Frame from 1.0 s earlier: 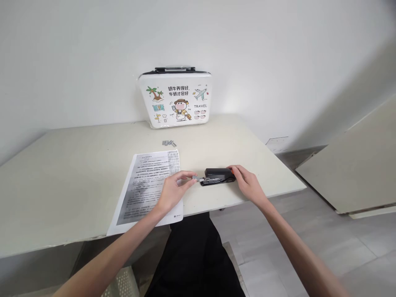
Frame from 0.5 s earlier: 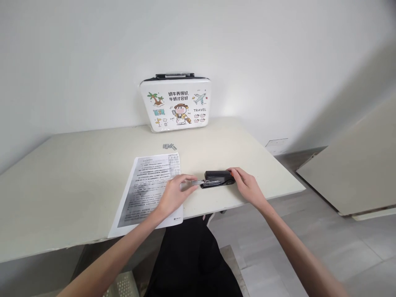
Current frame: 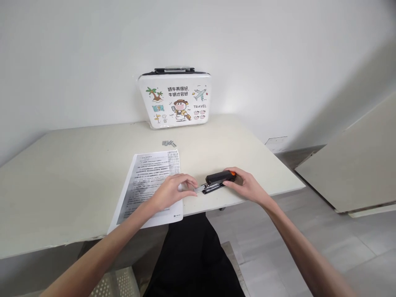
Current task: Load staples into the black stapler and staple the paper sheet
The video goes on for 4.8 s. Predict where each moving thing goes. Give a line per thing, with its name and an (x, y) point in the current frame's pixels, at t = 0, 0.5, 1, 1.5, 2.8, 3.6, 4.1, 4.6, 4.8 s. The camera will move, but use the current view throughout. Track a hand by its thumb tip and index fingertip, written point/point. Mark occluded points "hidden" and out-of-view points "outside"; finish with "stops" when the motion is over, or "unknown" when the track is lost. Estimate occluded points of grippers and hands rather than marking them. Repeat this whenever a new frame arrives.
black stapler with orange button: (219, 180) (218, 182) (219, 183) (216, 181) (207, 185) stops
printed paper sheet: (149, 187) (149, 187) (149, 189) (162, 194) (176, 201) (178, 202) (180, 201) stops
left hand: (199, 195)/(196, 188) (210, 194)/(207, 181) (166, 235)/(173, 196) (173, 231)/(189, 214) (206, 199)/(204, 174) (208, 195)/(203, 169) (208, 196)/(205, 171) (209, 196)/(205, 173) unknown
right hand: (224, 182)/(223, 174) (224, 185)/(223, 178) (223, 185)/(223, 180) (218, 186)/(220, 181) (195, 166)/(196, 172) (193, 167)/(195, 174) stops

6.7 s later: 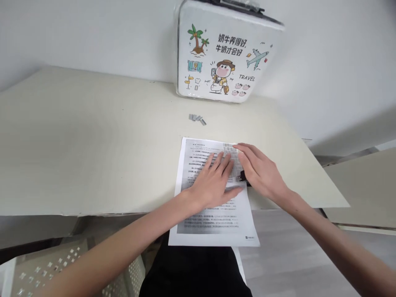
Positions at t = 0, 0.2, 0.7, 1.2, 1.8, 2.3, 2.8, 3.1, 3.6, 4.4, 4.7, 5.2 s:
black stapler with orange button: (244, 177) (253, 179) (265, 177) (329, 187) (294, 183) (215, 164) (214, 165) (214, 164) (214, 166) (223, 187) (232, 187) (227, 183)
printed paper sheet: (212, 188) (206, 189) (206, 192) (264, 165) (279, 152) stops
left hand: (244, 190)/(235, 161) (239, 189)/(232, 161) (180, 204)/(190, 175) (254, 183)/(247, 155) (236, 170)/(233, 153) (193, 165)/(194, 152) (194, 169)/(194, 154) (191, 167)/(190, 151) (159, 152)/(165, 145) (180, 154)/(193, 155) (182, 157)/(190, 154) (192, 161)/(200, 159)
right hand: (240, 154)/(230, 148) (252, 163)/(237, 157) (274, 185)/(270, 176) (335, 199)/(331, 191) (304, 193)/(295, 186) (222, 169)/(220, 162) (253, 157)/(245, 152) (243, 156)/(231, 157) (238, 161)/(224, 161) (245, 194)/(228, 199) (254, 194)/(239, 198) (254, 191)/(240, 197)

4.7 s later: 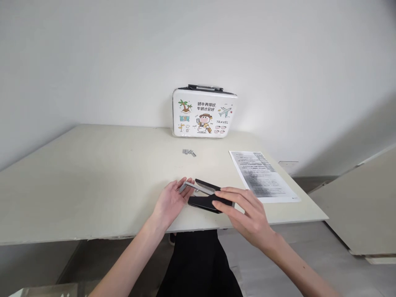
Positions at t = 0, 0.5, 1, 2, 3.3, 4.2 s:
black stapler with orange button: (207, 196) (207, 196) (211, 191) (175, 156) stops
strip of metal staples: (183, 188) hidden hidden (176, 189) (291, 177) (286, 176)
left hand: (179, 183)/(185, 180) (185, 183)/(192, 182) (187, 194)/(194, 182) (177, 187)/(184, 189) (205, 190)/(203, 188) (203, 192)/(203, 192)
right hand: (228, 203)/(213, 205) (229, 202)/(215, 203) (231, 198)/(218, 193) (180, 159)/(183, 154) (293, 178)/(293, 180) (289, 178)/(291, 178)

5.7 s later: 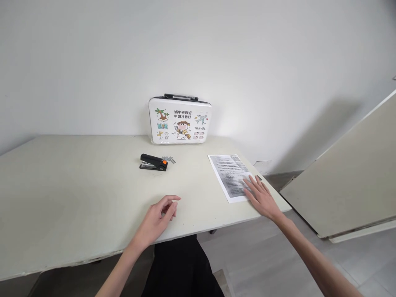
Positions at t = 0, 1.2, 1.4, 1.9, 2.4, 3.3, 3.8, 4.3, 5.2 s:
black stapler with orange button: (153, 163) (153, 163) (153, 163) (154, 166) (207, 189) (217, 194) stops
printed paper sheet: (232, 176) (160, 225) (153, 226) (146, 225) (145, 218) (141, 209) stops
strip of metal staples: (173, 161) (173, 161) (173, 161) (173, 161) (173, 161) (173, 161) (173, 161) (173, 161) (188, 175)
left hand: (178, 203)/(180, 203) (158, 214)/(160, 196) (148, 214)/(151, 196) (144, 212)/(148, 199) (141, 206)/(144, 196) (186, 200)/(182, 184) (206, 198)/(205, 196) (180, 177)/(181, 175) (189, 173)/(192, 176)
right hand: (246, 192)/(243, 180) (176, 228)/(172, 220) (175, 187)/(171, 180) (158, 168)/(158, 163) (214, 191)/(212, 185) (229, 186)/(222, 188) stops

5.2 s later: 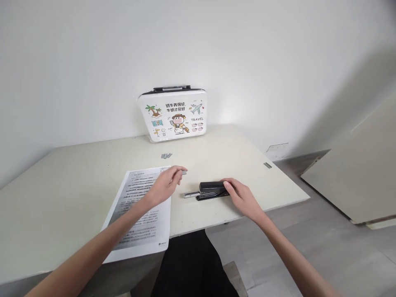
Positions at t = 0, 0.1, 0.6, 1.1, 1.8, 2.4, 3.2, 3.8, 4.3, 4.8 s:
black stapler with orange button: (213, 191) (214, 191) (213, 190) (212, 191) (213, 201) (213, 200) (213, 201) (208, 204) (194, 207) (193, 208)
printed paper sheet: (140, 209) (140, 209) (140, 209) (140, 209) (140, 209) (140, 209) (161, 216) (165, 225) (173, 222) (178, 223)
strip of metal staples: (183, 172) (183, 179) (190, 194) (191, 195) hidden hidden hidden hidden hidden hidden
left hand: (182, 171)/(187, 173) (185, 180)/(189, 180) (193, 195)/(196, 193) (194, 196)/(196, 194) (193, 220)/(194, 212) (202, 214)/(199, 197) (171, 253)/(193, 233) (187, 251)/(188, 208) (203, 216)/(203, 188) (208, 216)/(206, 189)
right hand: (226, 183)/(221, 185) (226, 183)/(221, 185) (226, 183)/(221, 186) (226, 183)/(222, 186) (220, 201)/(220, 195) (220, 201)/(221, 195) (219, 204)/(221, 199) (219, 198)/(217, 191) (188, 185)/(188, 190) (187, 187)/(188, 191)

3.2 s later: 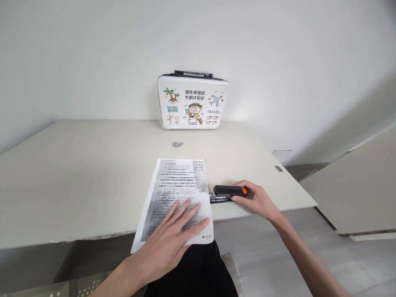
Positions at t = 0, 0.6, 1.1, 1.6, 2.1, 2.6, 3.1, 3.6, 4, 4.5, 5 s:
black stapler with orange button: (230, 193) (228, 194) (218, 195) (217, 197) (216, 197) (243, 192) (217, 195) (227, 195) (236, 183) (253, 192) (243, 189)
printed paper sheet: (177, 200) (183, 209) (186, 208) (191, 210) (191, 210) (191, 209) (190, 210) (164, 206) (170, 204) (232, 164) (243, 160)
left hand: (183, 237)/(209, 221) (202, 237)/(205, 196) (217, 207)/(216, 179) (221, 207)/(219, 181) (222, 207)/(220, 183) (222, 208)/(219, 181) (219, 206)/(215, 180) (185, 202)/(188, 178) (149, 231)/(159, 203) (226, 189)/(224, 168) (217, 176)/(216, 168)
right hand: (232, 197)/(233, 193) (235, 191)/(231, 185) (207, 174)/(202, 180) (204, 176)/(202, 181) (204, 178)/(201, 180) (206, 181)/(202, 173) (209, 176)/(204, 172) (234, 199)/(234, 193) (242, 189)/(242, 185) (262, 200)/(261, 193) (251, 196)/(249, 190)

